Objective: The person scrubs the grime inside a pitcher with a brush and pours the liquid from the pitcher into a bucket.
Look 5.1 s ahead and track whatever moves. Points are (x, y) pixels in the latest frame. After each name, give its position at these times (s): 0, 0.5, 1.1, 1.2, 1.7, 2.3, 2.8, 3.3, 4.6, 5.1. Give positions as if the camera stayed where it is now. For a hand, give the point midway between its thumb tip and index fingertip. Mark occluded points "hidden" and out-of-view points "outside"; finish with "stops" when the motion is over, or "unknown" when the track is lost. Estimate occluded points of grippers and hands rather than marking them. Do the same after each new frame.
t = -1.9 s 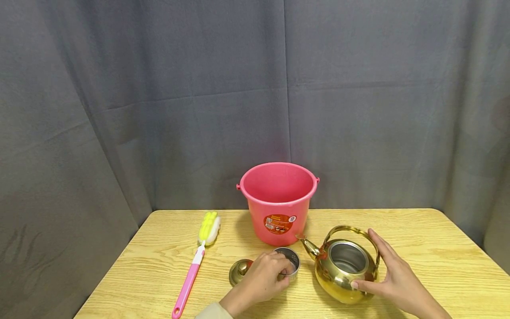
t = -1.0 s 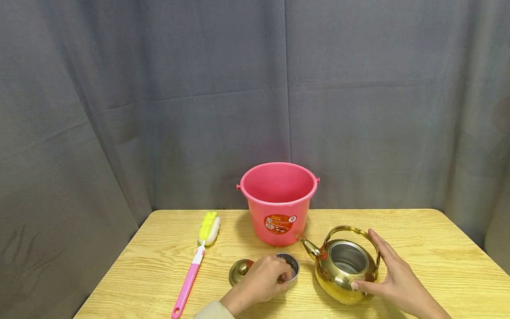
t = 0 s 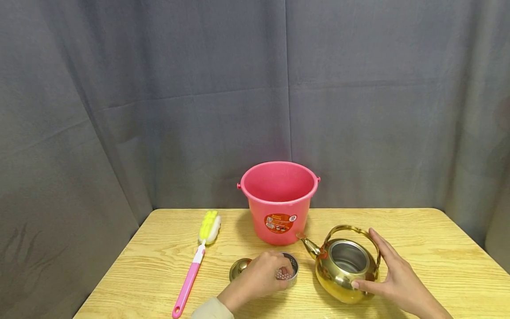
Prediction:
pink-handled sponge brush: (197, 260) (197, 260) (197, 260) (197, 260) (197, 259) (196, 260) (195, 258) (193, 254) (186, 242) (181, 240)
left hand: (290, 272) (264, 248) (215, 247) (209, 250) (198, 264) (198, 270) (195, 265) (194, 261) (186, 247) (182, 245)

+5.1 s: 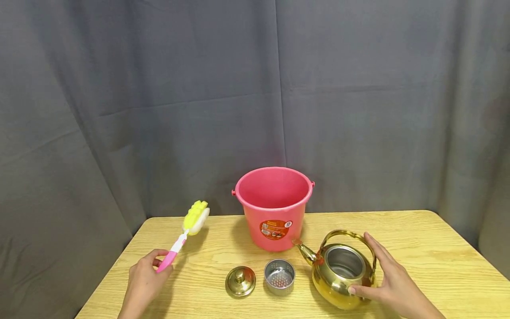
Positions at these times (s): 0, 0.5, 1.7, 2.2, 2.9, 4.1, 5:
pink-handled sponge brush: (175, 249) (174, 245) (171, 238) (169, 232) (176, 223) (215, 218) (248, 228)
left hand: (176, 253) (175, 250) (172, 244) (169, 238) (173, 230) (209, 227) (237, 235)

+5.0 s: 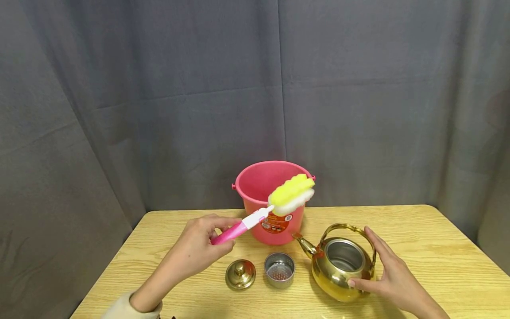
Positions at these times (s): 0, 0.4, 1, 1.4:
pink-handled sponge brush: (249, 222) (260, 229) (274, 235) (282, 242)
left hand: (238, 229) (248, 234) (262, 237) (269, 242)

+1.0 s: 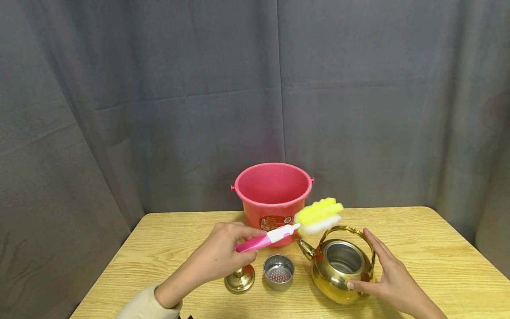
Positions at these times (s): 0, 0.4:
pink-handled sponge brush: (273, 237) (281, 244)

